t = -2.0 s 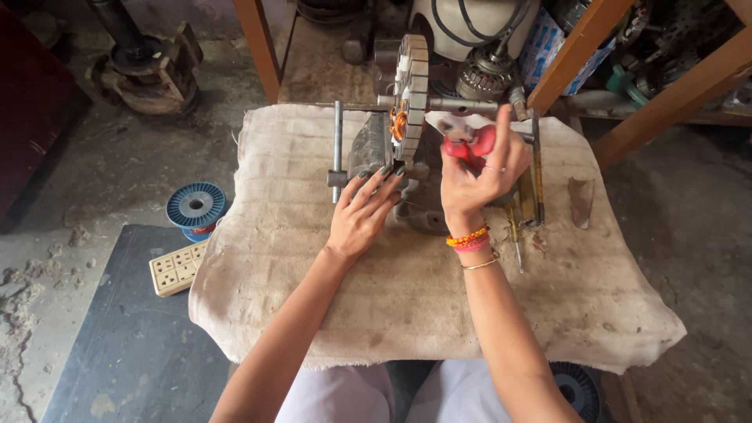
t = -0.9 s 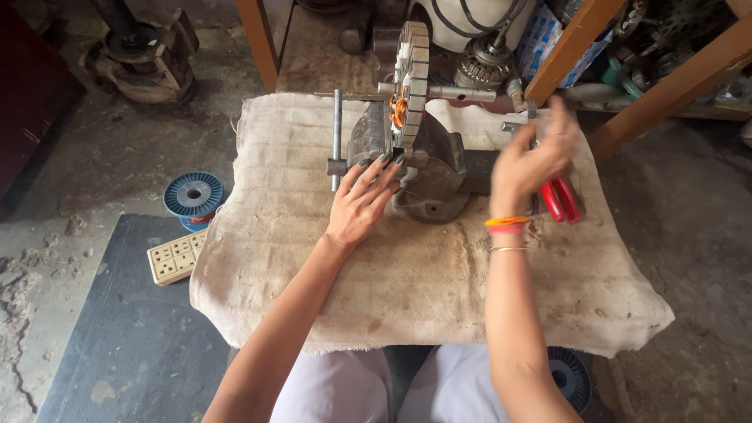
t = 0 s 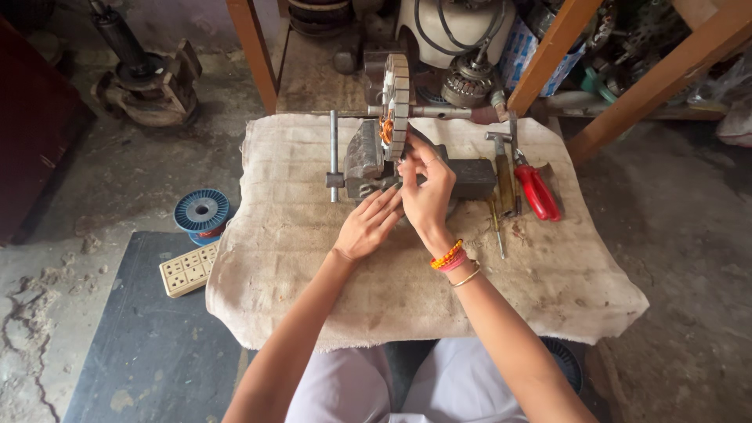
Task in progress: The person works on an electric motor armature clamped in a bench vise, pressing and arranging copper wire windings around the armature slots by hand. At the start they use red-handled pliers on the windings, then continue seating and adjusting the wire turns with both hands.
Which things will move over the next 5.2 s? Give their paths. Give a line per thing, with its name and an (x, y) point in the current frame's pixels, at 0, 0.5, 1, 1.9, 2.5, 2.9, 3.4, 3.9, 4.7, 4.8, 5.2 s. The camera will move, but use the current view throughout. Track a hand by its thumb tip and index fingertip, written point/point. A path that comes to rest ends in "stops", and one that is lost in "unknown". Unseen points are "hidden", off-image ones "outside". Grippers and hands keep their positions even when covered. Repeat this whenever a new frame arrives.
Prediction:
thin copper wire strand: (401, 157) (404, 160) (405, 161) (407, 162) (407, 167) (391, 160) (391, 157) (396, 164) (401, 186) stops
left hand: (394, 220)/(406, 200) (398, 213)/(411, 191) (398, 213)/(408, 196) (397, 232)/(409, 214) (382, 211)/(386, 186) (388, 172)/(387, 142) (378, 158)/(378, 151) (380, 167)/(384, 161) (388, 195)/(392, 186) stops
right hand: (408, 158)/(406, 135) (408, 160)/(408, 127) (413, 163)/(404, 130) (413, 166)/(412, 140) (421, 177)/(412, 160) (403, 175)/(395, 163) (404, 176)/(396, 164) (402, 186)/(393, 174) (411, 153)/(400, 135) (414, 158)/(401, 134) (422, 150)/(405, 131)

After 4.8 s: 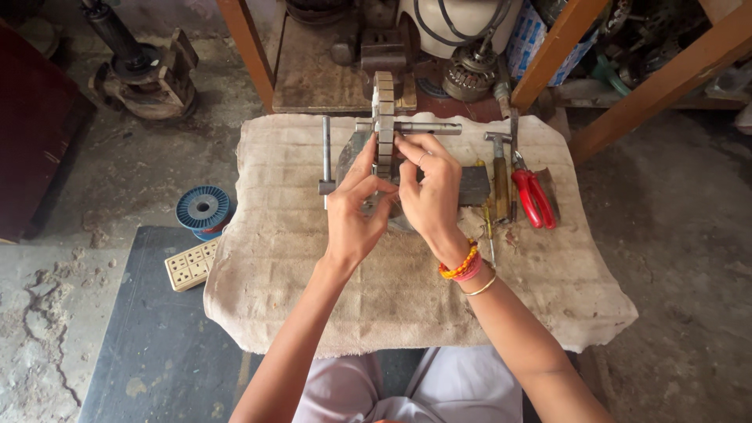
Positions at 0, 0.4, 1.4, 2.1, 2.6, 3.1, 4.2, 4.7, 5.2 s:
thin copper wire strand: (396, 190) (401, 188) (397, 182) (396, 181) (398, 182) (398, 182) (397, 182) (395, 190) (390, 176)
left hand: (387, 198)/(392, 189) (389, 194)/(392, 186) (387, 190)/(389, 179) (381, 187)/(384, 181) (384, 190)/(384, 183) (386, 189)/(386, 183) (383, 188)/(384, 183) (383, 192)/(385, 184) (372, 180)/(374, 188)
right hand: (410, 159)/(397, 135) (419, 150)/(401, 131) (404, 136)/(398, 123) (406, 140)/(399, 127) (404, 135)/(398, 131) (404, 135)/(399, 130) (407, 137)/(398, 127) (435, 158)/(423, 134) (409, 166)/(401, 157)

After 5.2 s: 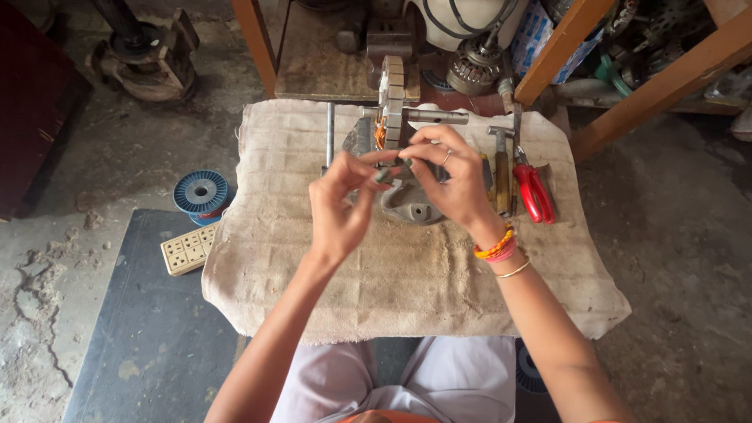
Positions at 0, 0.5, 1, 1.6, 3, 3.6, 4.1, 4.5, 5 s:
thin copper wire strand: (392, 166) (356, 136) (341, 145) (425, 119) (462, 163) (410, 133) (413, 142) (417, 148) (413, 166)
left hand: (374, 169)/(376, 177) (331, 123)/(329, 132) (320, 101)/(316, 107) (348, 96)/(345, 92) (391, 149)/(386, 115) (402, 149)/(387, 115) (402, 149)/(386, 116) (400, 157)/(382, 115) (404, 173)/(407, 157)
right hand: (412, 157)/(404, 148) (418, 144)/(414, 137) (358, 215)/(348, 189) (480, 120)/(462, 123) (530, 190)/(518, 186) (408, 133)/(402, 111) (423, 145)/(416, 135) (428, 161)/(422, 146) (416, 186)/(410, 171)

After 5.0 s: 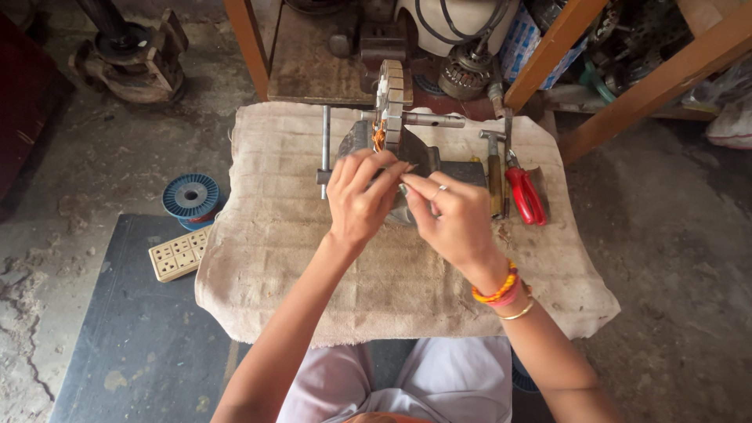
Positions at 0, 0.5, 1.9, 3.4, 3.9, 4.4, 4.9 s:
thin copper wire strand: (408, 169) (409, 173) (329, 162) (437, 205) (404, 152) (396, 163) (373, 126)
left hand: (398, 176)/(402, 161) (385, 174)/(394, 170) (324, 111)/(330, 112) (402, 197)/(424, 173) (403, 216)/(416, 204) (355, 162)/(359, 155) (351, 132)/(350, 130)
right hand: (410, 189)/(405, 174) (448, 148)/(422, 144) (382, 184)/(362, 183) (454, 222)/(444, 217) (443, 182)/(410, 162) (437, 160)/(410, 140) (420, 146)/(396, 141)

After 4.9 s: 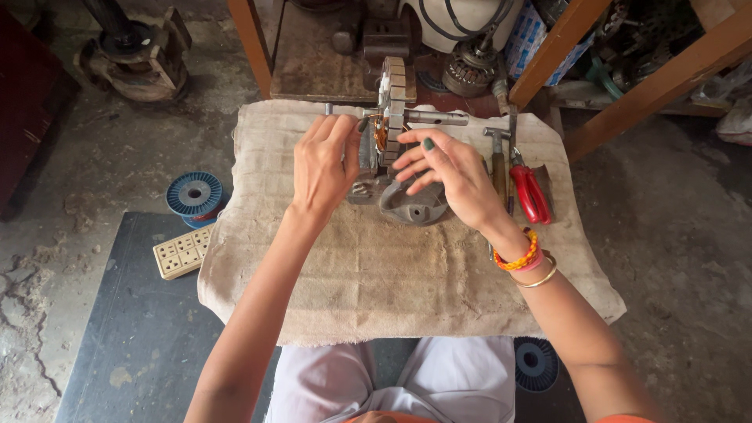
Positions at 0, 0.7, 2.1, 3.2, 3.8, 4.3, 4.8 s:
thin copper wire strand: (376, 123) (418, 117) (409, 182) (366, 134) (366, 158) (409, 109) (419, 137)
left hand: (353, 130)/(353, 128) (362, 121)/(355, 124) (396, 207)/(408, 198) (346, 134)/(344, 135) (357, 118)/(336, 128) (352, 121)/(353, 109) (354, 124)/(358, 112)
right hand: (423, 144)/(399, 138) (446, 121)/(432, 125) (428, 178)/(396, 162) (435, 156)/(409, 134) (369, 164)/(362, 156) (436, 113)/(429, 105) (463, 151)/(447, 144)

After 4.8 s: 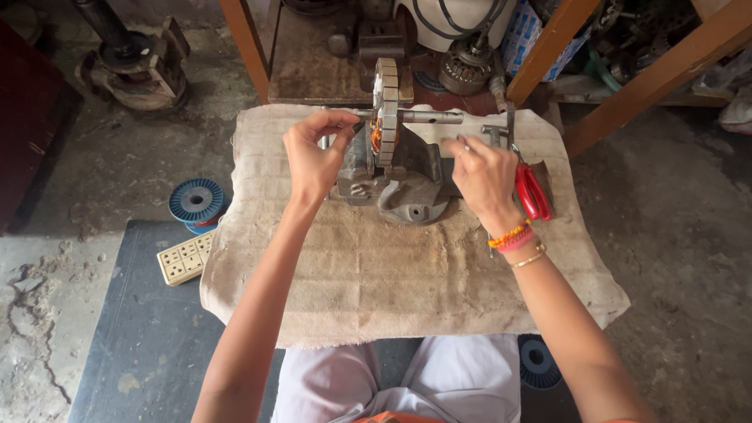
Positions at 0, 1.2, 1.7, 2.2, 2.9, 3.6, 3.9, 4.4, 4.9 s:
thin copper wire strand: (417, 136) (398, 168) (345, 195) (357, 197) (358, 157) (356, 167) (368, 162) (419, 116) (420, 161)
left hand: (352, 126)/(355, 114) (379, 167)/(386, 160) (355, 142)/(363, 140) (375, 143)/(384, 157) (344, 129)/(358, 143) (350, 113)/(360, 109) (367, 119)/(362, 105) (368, 118)/(371, 100) (367, 167)/(385, 140)
right hand: (461, 149)/(445, 143) (438, 178)/(416, 158) (418, 157)/(405, 134) (423, 157)/(406, 134) (422, 163)/(403, 141) (362, 192)/(360, 167) (369, 187)/(356, 176) (463, 115)/(441, 126) (455, 172)/(445, 180)

